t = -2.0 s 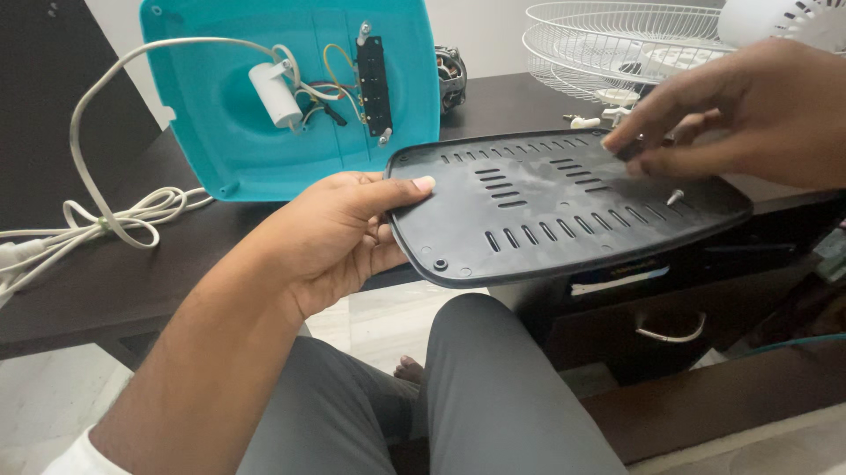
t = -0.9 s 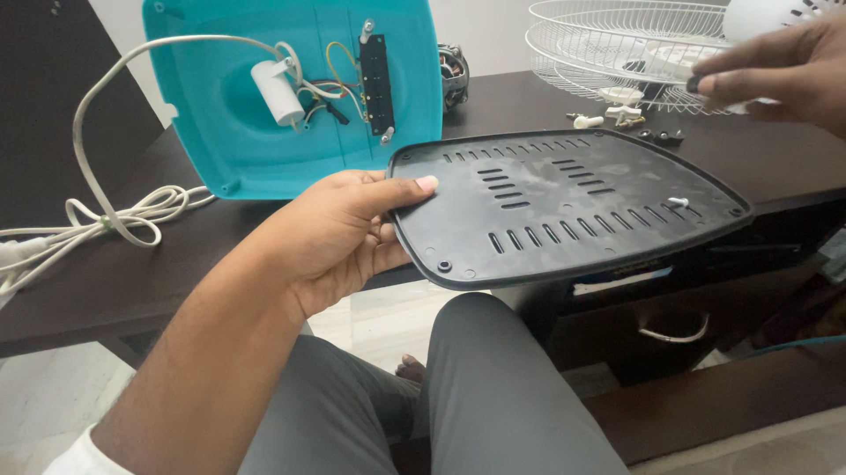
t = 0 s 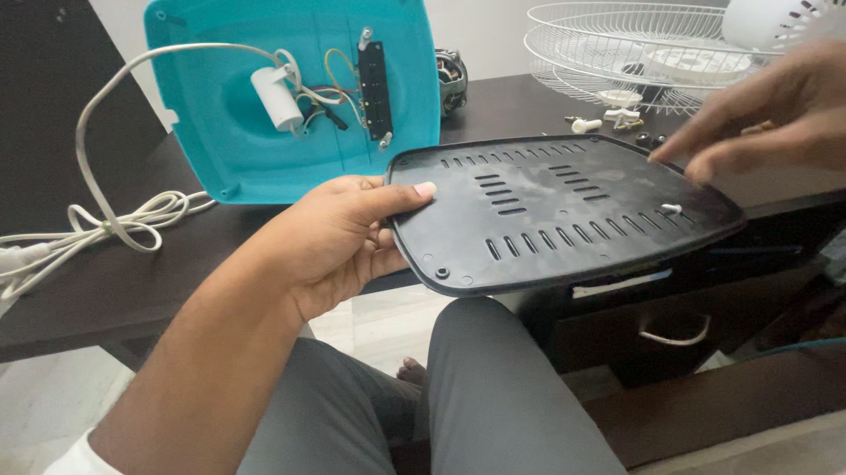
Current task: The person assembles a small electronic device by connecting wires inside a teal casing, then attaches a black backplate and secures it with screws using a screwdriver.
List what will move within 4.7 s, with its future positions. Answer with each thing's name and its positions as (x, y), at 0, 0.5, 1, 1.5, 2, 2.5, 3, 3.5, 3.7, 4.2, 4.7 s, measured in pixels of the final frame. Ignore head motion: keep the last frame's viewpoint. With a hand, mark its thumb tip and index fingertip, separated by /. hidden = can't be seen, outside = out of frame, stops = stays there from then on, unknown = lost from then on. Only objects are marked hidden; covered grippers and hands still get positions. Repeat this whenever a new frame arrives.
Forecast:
black vented backplate: (560, 210) (557, 213) (567, 202) (626, 138) (505, 96) (527, 133) stops
small black rubber foot: hidden hidden hidden hidden hidden (641, 147) (641, 147) (614, 107) (601, 87) (562, 28) (320, 17)
small silver screw: (671, 208) hidden hidden hidden hidden hidden hidden (701, 111) (682, 107) (585, 20) (334, 23)
left hand: (426, 187)/(431, 206) (429, 188)/(436, 209) (424, 181)/(434, 197) (414, 66)/(445, 110) (361, 115)/(347, 97) (383, 141)/(373, 124) (606, 110)/(607, 95) (646, 158)/(670, 156) (646, 162)/(648, 148) (563, 43)/(567, 11) (317, 6)/outside
right hand: (680, 179)/(668, 162) (649, 187)/(642, 191) (718, 134)/(693, 189) (734, 97)/(698, 141) (552, 136)/(571, 106) (636, 107)/(649, 100) (734, 122)/(734, 107) (707, 113)/(724, 104) (696, 105)/(702, 102) (592, 33)/(592, 34) (351, 16)/(351, 31)

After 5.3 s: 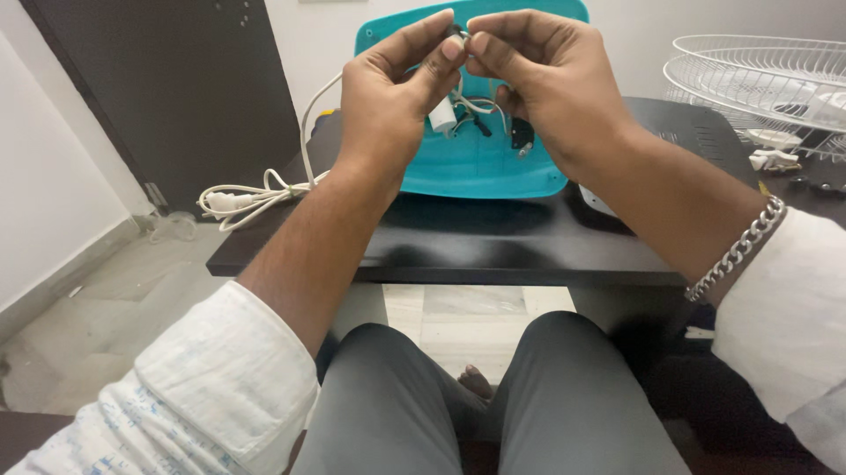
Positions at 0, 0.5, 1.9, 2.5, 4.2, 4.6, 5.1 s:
black vented backplate: (674, 145) (674, 145) (674, 145) (674, 145) (682, 155) (711, 145) (786, 67)
white power cord: (278, 195) (278, 195) (278, 195) (278, 195) (278, 195) (278, 195) (315, 184)
small black rubber foot: (456, 32) (468, 41) (527, 85) (692, 115) hidden hidden hidden
left hand: (457, 50)/(453, 22) (472, 58)/(469, 27) (508, 96)/(527, 79) (598, 110)/(603, 100) (383, 4)/outside (344, 97)/(303, 24) (330, 62)/(348, 64)
right hand: (480, 46)/(472, 39) (487, 52)/(479, 51) (535, 101)/(532, 79) (702, 125)/(688, 111) (718, 153)/(774, 127) (775, 91)/(768, 128) outside/(812, 45)

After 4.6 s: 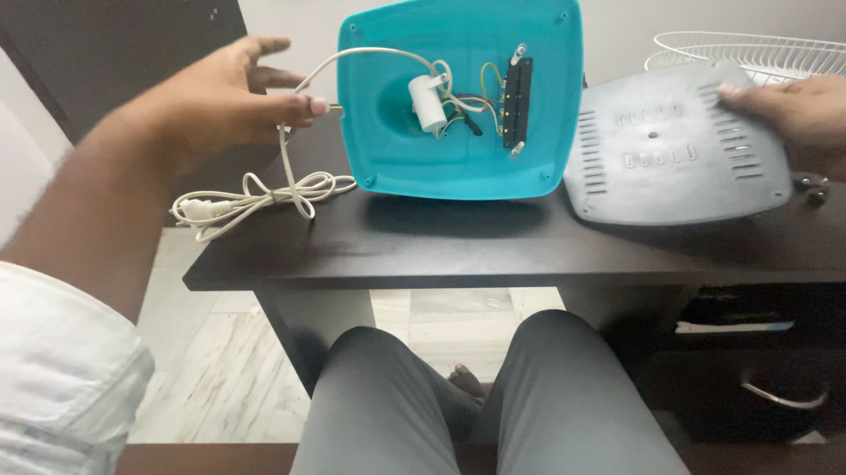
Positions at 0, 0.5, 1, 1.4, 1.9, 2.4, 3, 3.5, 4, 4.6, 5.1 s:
black vented backplate: (671, 145) (732, 70) (604, 85) (527, 113) (551, 107) (558, 106) (543, 119) (520, 156) (492, 90) (478, 103) (492, 86)
teal fan base casing: (459, 98) (459, 98) (459, 98) (395, 99) (428, 106) (416, 101) (531, 198) stops
white power cord: (275, 195) (284, 192) (267, 196) (292, 192) (310, 198) (306, 189) (235, 206) stops
left hand: (313, 108)/(272, 40) (298, 75)/(318, 77) (312, 125)/(324, 139) (330, 108)/(351, 110) (379, 121)/(382, 136) (340, 113)/(342, 121) (304, 45)/(284, 23) (420, 83)/(421, 51) (375, 108)/(355, 85) (376, 124)/(346, 97) (385, 90)/(374, 77)
right hand: (724, 93)/(722, 128) (810, 3)/(753, 50) outside/(620, 31) (619, 33)/(565, 53) (647, 51)/(583, 63) (662, 43)/(592, 58) (645, 61)/(607, 68) (645, 55)/(590, 66) (620, 77)/(619, 43) (598, 82)/(607, 67) (657, 30)/(678, 19)

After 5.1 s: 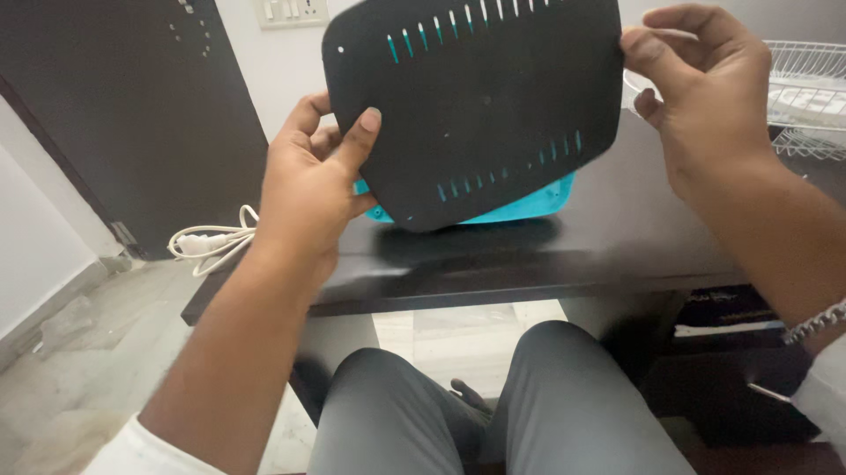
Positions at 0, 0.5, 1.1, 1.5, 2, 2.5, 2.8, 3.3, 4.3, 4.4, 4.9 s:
black vented backplate: (478, 103) (484, 40) (476, 121) (460, 114) (462, 114) (467, 118) (472, 115) (478, 125) (469, 116) stops
teal fan base casing: (516, 205) (516, 205) hidden hidden hidden (468, 118) (473, 115) (479, 122) (470, 113) stops
left hand: (377, 113)/(365, 101) (477, 117)/(436, 91) (381, 117)/(361, 86) (372, 117)/(333, 95) (376, 116)/(336, 103) (386, 115)/(339, 87) (393, 113)/(351, 59) (423, 134)/(352, 49) (402, 217)/(341, 55) (398, 213)/(338, 56) (405, 223)/(331, 63)
right hand: (629, 41)/(648, 30) (551, 123)/(550, 93) (599, 48)/(598, 34) (580, 53)/(577, 47) (577, 53)/(575, 47) (578, 50)/(573, 47) (591, 47)/(582, 42) (565, 60)/(601, 39) (542, 63)/(556, 56) (535, 76)/(557, 56) (531, 89)/(553, 71)

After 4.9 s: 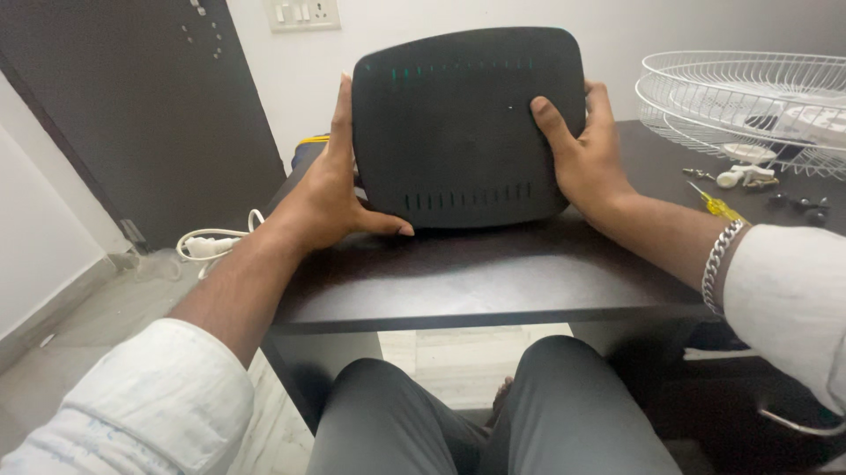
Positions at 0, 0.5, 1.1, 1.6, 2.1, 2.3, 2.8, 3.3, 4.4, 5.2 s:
left hand: (407, 232)/(339, 76) (389, 173)/(335, 82) (366, 132)/(348, 70) (357, 124)/(357, 78) (359, 128)/(356, 76) (352, 123)/(353, 74) (349, 125)/(350, 73) (351, 126)/(348, 76) (349, 123)/(351, 68) (352, 129)/(348, 74)
right hand: (535, 105)/(558, 87) (556, 97)/(581, 46) (577, 89)/(575, 47) (594, 92)/(579, 50) (587, 102)/(592, 33) (581, 105)/(589, 28) (580, 99)/(588, 41) (580, 93)/(587, 40) (588, 89)/(588, 37) (569, 97)/(583, 35)

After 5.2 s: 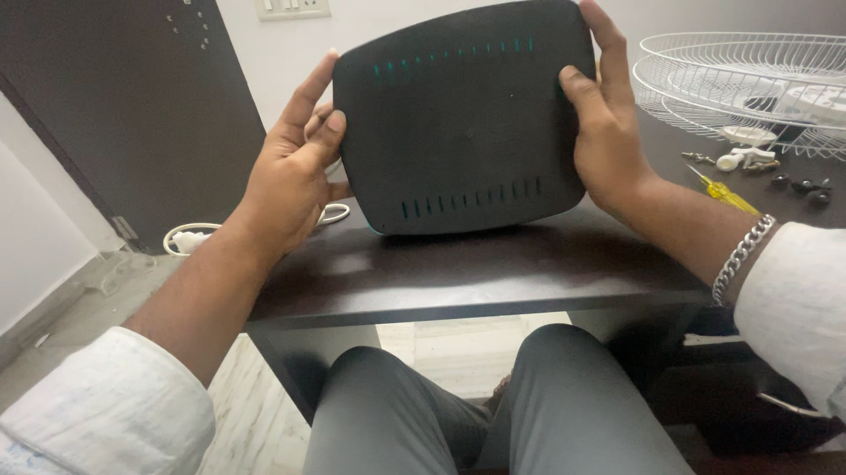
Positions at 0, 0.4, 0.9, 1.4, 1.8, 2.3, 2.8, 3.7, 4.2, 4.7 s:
black vented backplate: (463, 119) (458, 116) (439, 114) (449, 114) (468, 110) (464, 109) (461, 106) (454, 111) stops
teal fan base casing: hidden hidden hidden (450, 118) (473, 114) (467, 111) (464, 109) (454, 112) stops
left hand: (339, 115)/(334, 55) (360, 141)/(313, 72) (449, 79)/(383, 25) (442, 72)/(373, 50) (461, 66)/(385, 54) (459, 66)/(387, 46) (458, 70)/(388, 7) (379, 61)/(352, 23) (342, 72)/(331, 39) (331, 64)/(333, 47)
right hand: (571, 80)/(586, 11) (556, 76)/(584, 14) (550, 78)/(578, 13) (587, 27)/(579, 16) (556, 103)/(552, 91) (554, 103)/(544, 92) (566, 98)/(559, 84) (565, 73)/(587, 6) (559, 90)/(582, 19) (576, 77)/(581, 10)

